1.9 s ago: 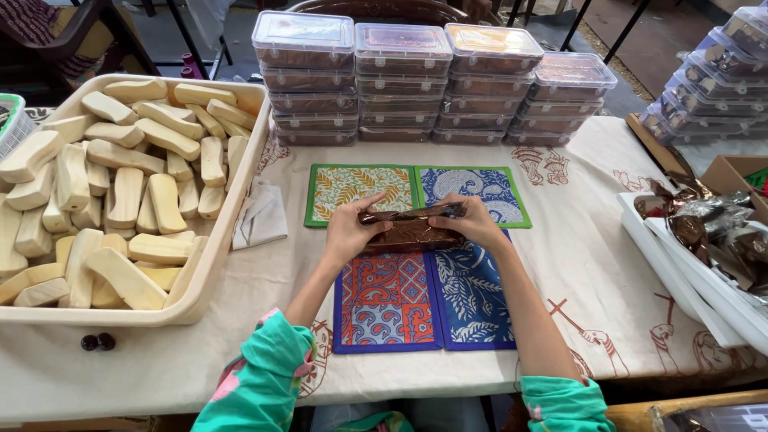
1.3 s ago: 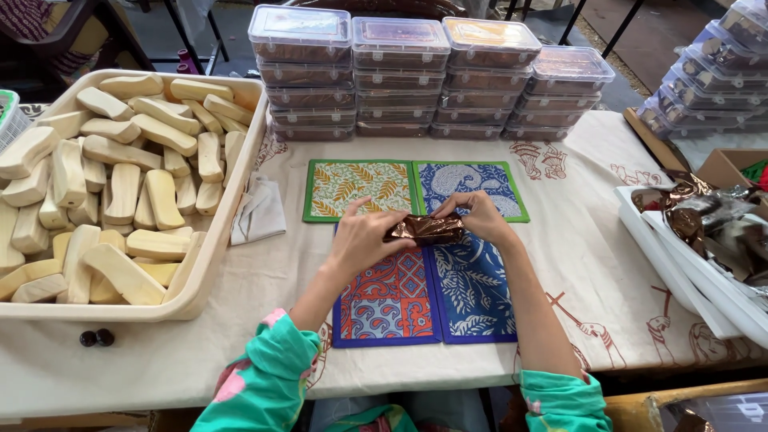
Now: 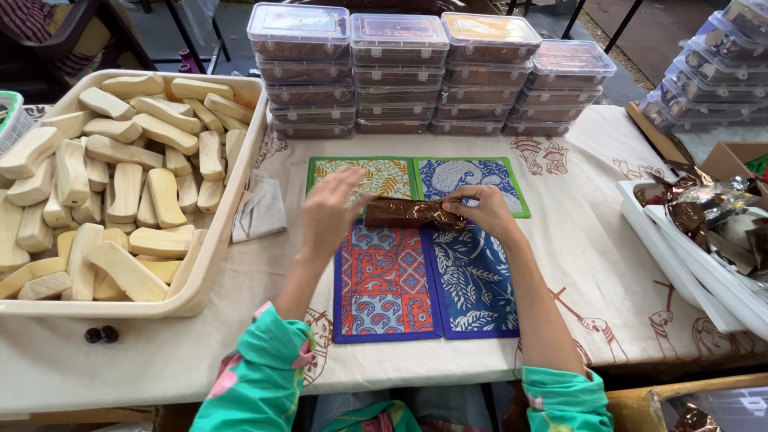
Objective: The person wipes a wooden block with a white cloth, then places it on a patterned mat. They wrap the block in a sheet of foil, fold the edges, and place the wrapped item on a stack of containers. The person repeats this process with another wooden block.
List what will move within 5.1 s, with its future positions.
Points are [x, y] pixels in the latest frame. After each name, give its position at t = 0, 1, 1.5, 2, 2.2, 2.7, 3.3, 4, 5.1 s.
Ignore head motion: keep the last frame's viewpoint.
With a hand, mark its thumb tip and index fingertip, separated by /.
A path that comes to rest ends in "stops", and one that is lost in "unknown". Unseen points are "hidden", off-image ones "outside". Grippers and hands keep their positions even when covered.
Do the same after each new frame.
bronze foil-wrapped bundle: [414, 215] [424, 216] [423, 218] [420, 214] [421, 209] [408, 153] [406, 138] [404, 128] [404, 119]
left hand: [374, 197]/[364, 175] [406, 222]/[401, 206] [406, 222]/[402, 205] [404, 220]/[402, 202] [399, 209]/[398, 196] [392, 161]/[390, 149] [391, 141]/[386, 129] [395, 151]/[384, 127] [376, 145]/[369, 132]
right hand: [446, 207]/[444, 200] [470, 193]/[466, 192] [447, 201]/[451, 174] [444, 214]/[439, 196] [441, 205]/[437, 188] [425, 156]/[425, 143] [429, 133]/[431, 127] [419, 152]/[425, 116] [398, 169]/[411, 148]

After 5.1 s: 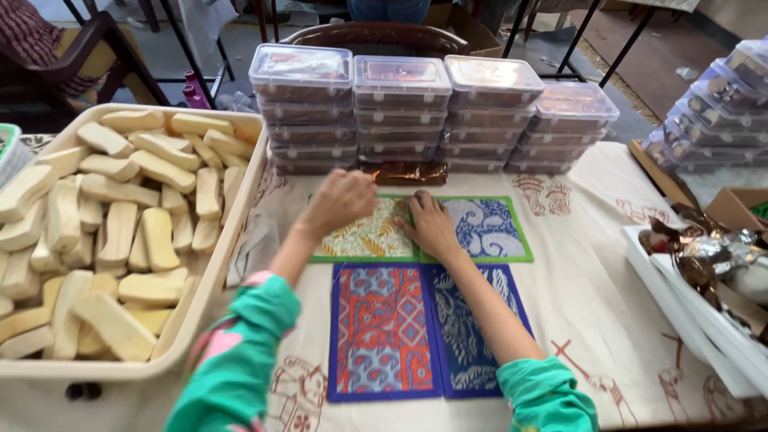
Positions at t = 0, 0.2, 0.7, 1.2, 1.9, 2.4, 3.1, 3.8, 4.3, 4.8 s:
white cloth: [254, 250] [254, 250] [254, 250] [254, 250] [254, 250] [254, 250] [254, 250] [255, 244] [401, 243] [459, 221]
pale wooden block: [118, 232] [118, 232] [126, 213] [130, 219] [145, 220] [149, 195] [408, 245] [398, 239] [394, 234] [391, 230]
yellowish wooden block: [160, 239] [160, 239] [165, 215] [162, 220] [179, 221] [174, 204] [422, 266] [419, 274] stops
left hand: [373, 198]/[366, 186] [284, 163]/[272, 169] [194, 240]/[150, 218] [185, 240]/[134, 221] [193, 241]/[138, 209] [186, 215]/[120, 192] [415, 277]/[401, 235] [284, 238]/[280, 220] [413, 256]/[405, 231] [390, 248]/[387, 230]
right hand: [396, 218]/[408, 197] [395, 226]/[408, 204] [393, 240]/[402, 219] [392, 246]/[401, 223] [392, 248]/[401, 226] [391, 249]/[399, 227] [465, 208]/[455, 207] [448, 212]/[448, 213] [415, 229]/[408, 225] [494, 206]/[477, 197]

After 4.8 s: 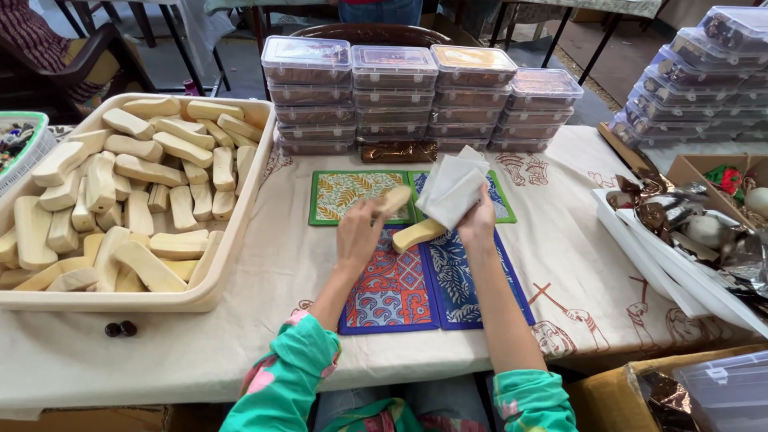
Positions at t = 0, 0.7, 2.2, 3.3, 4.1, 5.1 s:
white cloth: [452, 187] [441, 182] [461, 180] [426, 190] [449, 187] [446, 175]
pale wooden block: [389, 203] [406, 178] [444, 221] [425, 208] [442, 219] [423, 207]
left hand: [389, 218]/[385, 202] [394, 201]/[382, 180] [426, 241]/[425, 211] [431, 244]/[399, 180] [432, 246]/[427, 205] [404, 219]/[396, 214]
right hand: [485, 181]/[468, 174] [475, 186]/[455, 169] [466, 180]/[463, 179] [438, 188]/[435, 188] [462, 185]/[454, 183] [455, 179]/[448, 175]

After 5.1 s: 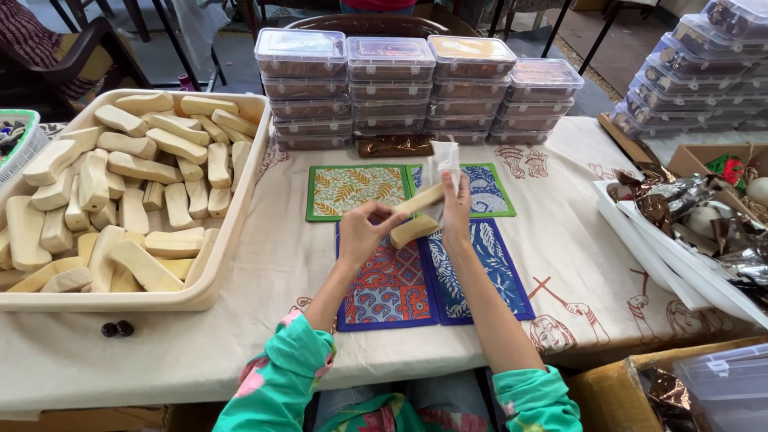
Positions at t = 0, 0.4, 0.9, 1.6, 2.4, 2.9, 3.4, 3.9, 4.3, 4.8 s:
white cloth: [442, 168] [409, 183] [415, 189] [409, 191] [439, 176] [399, 204] [458, 178] [475, 174] [463, 169] [426, 177]
pale wooden block: [419, 200] [416, 205] [396, 192] [401, 190] [438, 213] [386, 201] [424, 203] [393, 200] stops
yellowish wooden block: [414, 230] [414, 230] [414, 230] [414, 230] [414, 230] [414, 230] [414, 230] [414, 230] [385, 179] [428, 203]
left hand: [400, 213]/[391, 209] [428, 237]/[408, 192] [397, 208]/[368, 168] [418, 232]/[384, 173] [429, 239]/[422, 205] [411, 226]/[361, 167] [405, 213]/[404, 188] [402, 218]/[393, 197] [387, 198]/[375, 180] [433, 240]/[430, 210]
right hand: [451, 172]/[443, 167] [427, 185]/[421, 182] [413, 193]/[409, 187] [419, 186]/[408, 179] [454, 181]/[443, 179] [401, 199]/[390, 193] [469, 178]/[463, 177] [503, 173]/[487, 155] [492, 170]/[474, 153] [444, 177]/[430, 174]

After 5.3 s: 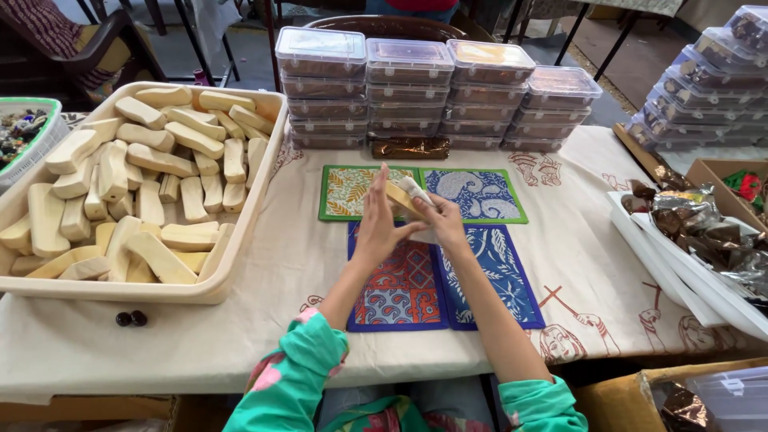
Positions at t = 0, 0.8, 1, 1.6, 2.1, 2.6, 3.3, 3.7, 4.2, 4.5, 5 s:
white cloth: [418, 198] [461, 175] [414, 188] [467, 182] [416, 214] [447, 185] [419, 201] [434, 184] [438, 191] [453, 184] [419, 203]
pale wooden block: [406, 206] [406, 206] [406, 206] [406, 206] hidden hidden hidden [403, 206] [405, 184] [445, 206] [399, 204]
yellowish wooden block: [404, 200] [449, 210] [425, 193] [453, 216] [408, 195] [431, 207] [423, 199] [420, 177] [424, 200] stops
left hand: [418, 220]/[383, 168] [439, 241]/[413, 182] [443, 239]/[408, 181] [422, 225]/[428, 218] [428, 230]/[394, 172] [409, 212]/[397, 190] [434, 237]/[418, 197] [398, 225]/[391, 199] [392, 201]/[386, 187] [438, 238]/[438, 209] [416, 222]/[367, 168]
right hand: [417, 200]/[413, 196] [490, 184]/[462, 177] [448, 185]/[424, 182] [473, 180]/[468, 181] [419, 197]/[409, 193] [452, 185]/[451, 181] [437, 190]/[420, 194] [431, 194]/[437, 182] [454, 184]/[444, 178] [457, 185]/[453, 177] [418, 199]/[413, 194]

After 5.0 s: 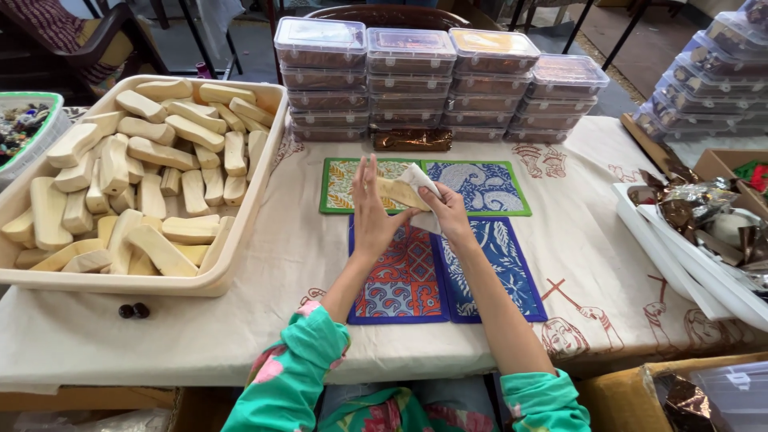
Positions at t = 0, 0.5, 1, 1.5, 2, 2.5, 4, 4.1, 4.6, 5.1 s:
white cloth: [422, 192] [500, 171] [397, 196] [277, 201] [285, 204] stops
pale wooden block: [402, 193] [448, 220] [448, 230] [448, 230] [439, 232] [414, 216] [421, 218] stops
yellowish wooden block: [426, 189] [426, 189] [426, 189] [426, 189] [434, 195] [431, 179] [421, 206] stops
left hand: [419, 212]/[370, 157] [436, 240]/[431, 214] [401, 191]/[386, 179] [303, 197]/[297, 186] [433, 227]/[424, 196] [397, 223]/[384, 181] [398, 223]/[398, 196] [400, 219]/[400, 198] [404, 222]/[394, 193] [403, 228]/[391, 197]
right hand: [423, 188]/[417, 184] [503, 170]/[506, 168] [417, 199]/[405, 188] [451, 182]/[450, 172] [438, 203]/[443, 184] [441, 190]/[443, 170] [436, 214]/[432, 194] [436, 213]/[432, 196] [434, 207]/[435, 192] [434, 229]/[436, 196]

